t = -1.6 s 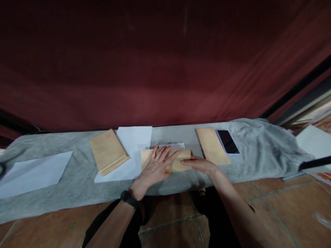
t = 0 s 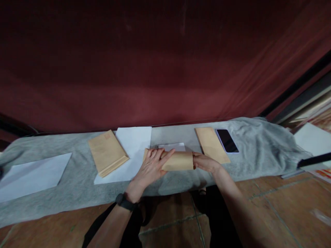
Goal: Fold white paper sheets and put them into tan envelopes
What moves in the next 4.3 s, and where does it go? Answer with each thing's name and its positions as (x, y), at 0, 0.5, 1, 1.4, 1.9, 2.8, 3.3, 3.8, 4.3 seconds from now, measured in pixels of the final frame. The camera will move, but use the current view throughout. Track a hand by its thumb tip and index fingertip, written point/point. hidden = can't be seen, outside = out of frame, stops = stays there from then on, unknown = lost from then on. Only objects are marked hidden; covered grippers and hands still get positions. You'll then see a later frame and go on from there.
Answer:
tan envelope: (170, 161) (152, 152) (152, 152) (151, 152) (150, 152) (162, 155) (163, 155) (164, 155) (166, 154)
folded white paper sheet: (173, 147) (173, 147) (174, 155) (190, 136) (184, 143) (185, 145) (185, 146) (187, 146) (190, 146)
left hand: (166, 168)/(173, 150) (151, 161)/(151, 140) (151, 162)/(151, 141) (150, 163)/(149, 141) (150, 163)/(147, 141) (161, 166)/(162, 143) (161, 166)/(164, 143) stops
right hand: (186, 156)/(183, 156) (180, 154)/(185, 151) (181, 155)/(184, 151) (197, 140)/(196, 140) (193, 146)/(192, 148) (181, 152)/(179, 156) (180, 153)/(179, 151) stops

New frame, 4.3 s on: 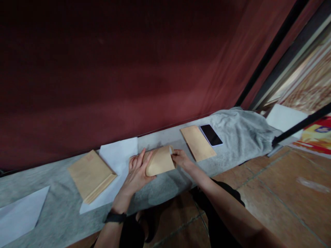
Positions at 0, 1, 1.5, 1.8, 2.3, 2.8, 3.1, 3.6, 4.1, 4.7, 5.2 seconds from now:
tan envelope: (154, 162) (153, 147) (155, 144) (159, 148) (160, 154) stops
left hand: (153, 175)/(151, 153) (159, 156)/(156, 153) (157, 155)/(156, 151) (157, 157)/(153, 149) (156, 162)/(154, 154) (165, 152)/(164, 143) (166, 145)/(166, 137) (170, 154)/(171, 147) (174, 166)/(174, 157) (174, 182)/(174, 167) (170, 183)/(173, 170)
right hand: (167, 157)/(167, 158) (170, 155)/(169, 153) (173, 152)/(173, 154) (174, 159)/(174, 161) (173, 161)/(174, 164) (173, 161)/(174, 161) (173, 160)/(175, 161) (174, 158)/(174, 160) (177, 156)/(176, 158) (167, 161)/(164, 153) (161, 147)/(162, 140)

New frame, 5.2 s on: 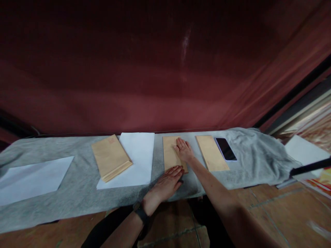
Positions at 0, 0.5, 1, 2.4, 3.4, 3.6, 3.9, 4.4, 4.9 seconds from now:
tan envelope: (174, 154) (174, 154) (174, 154) (174, 154) (183, 151) (180, 153) stops
left hand: (181, 183)/(185, 172) (180, 181)/(185, 173) (176, 176)/(183, 173) (168, 171)/(169, 160) (182, 166)/(176, 157) (176, 170)/(172, 156) (170, 171)/(171, 163) (183, 183)/(186, 173) (189, 190)/(189, 174)
right hand: (176, 147)/(176, 141) (178, 154)/(177, 147) (181, 162)/(178, 154) (179, 180)/(181, 166) (183, 164)/(177, 171) (181, 170)/(179, 185) (181, 165)/(177, 160) (172, 147)/(169, 141) (172, 154)/(168, 148)

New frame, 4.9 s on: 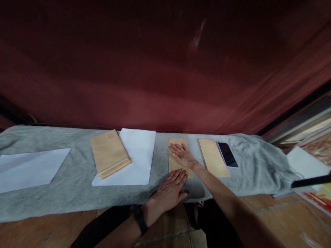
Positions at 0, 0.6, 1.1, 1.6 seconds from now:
left hand: (188, 194)/(189, 177) (177, 191)/(186, 187) (174, 174)/(177, 177) (176, 179)/(181, 178)
right hand: (173, 155)/(169, 148) (177, 173)/(172, 163) (182, 184)/(175, 174) (183, 150)/(181, 145)

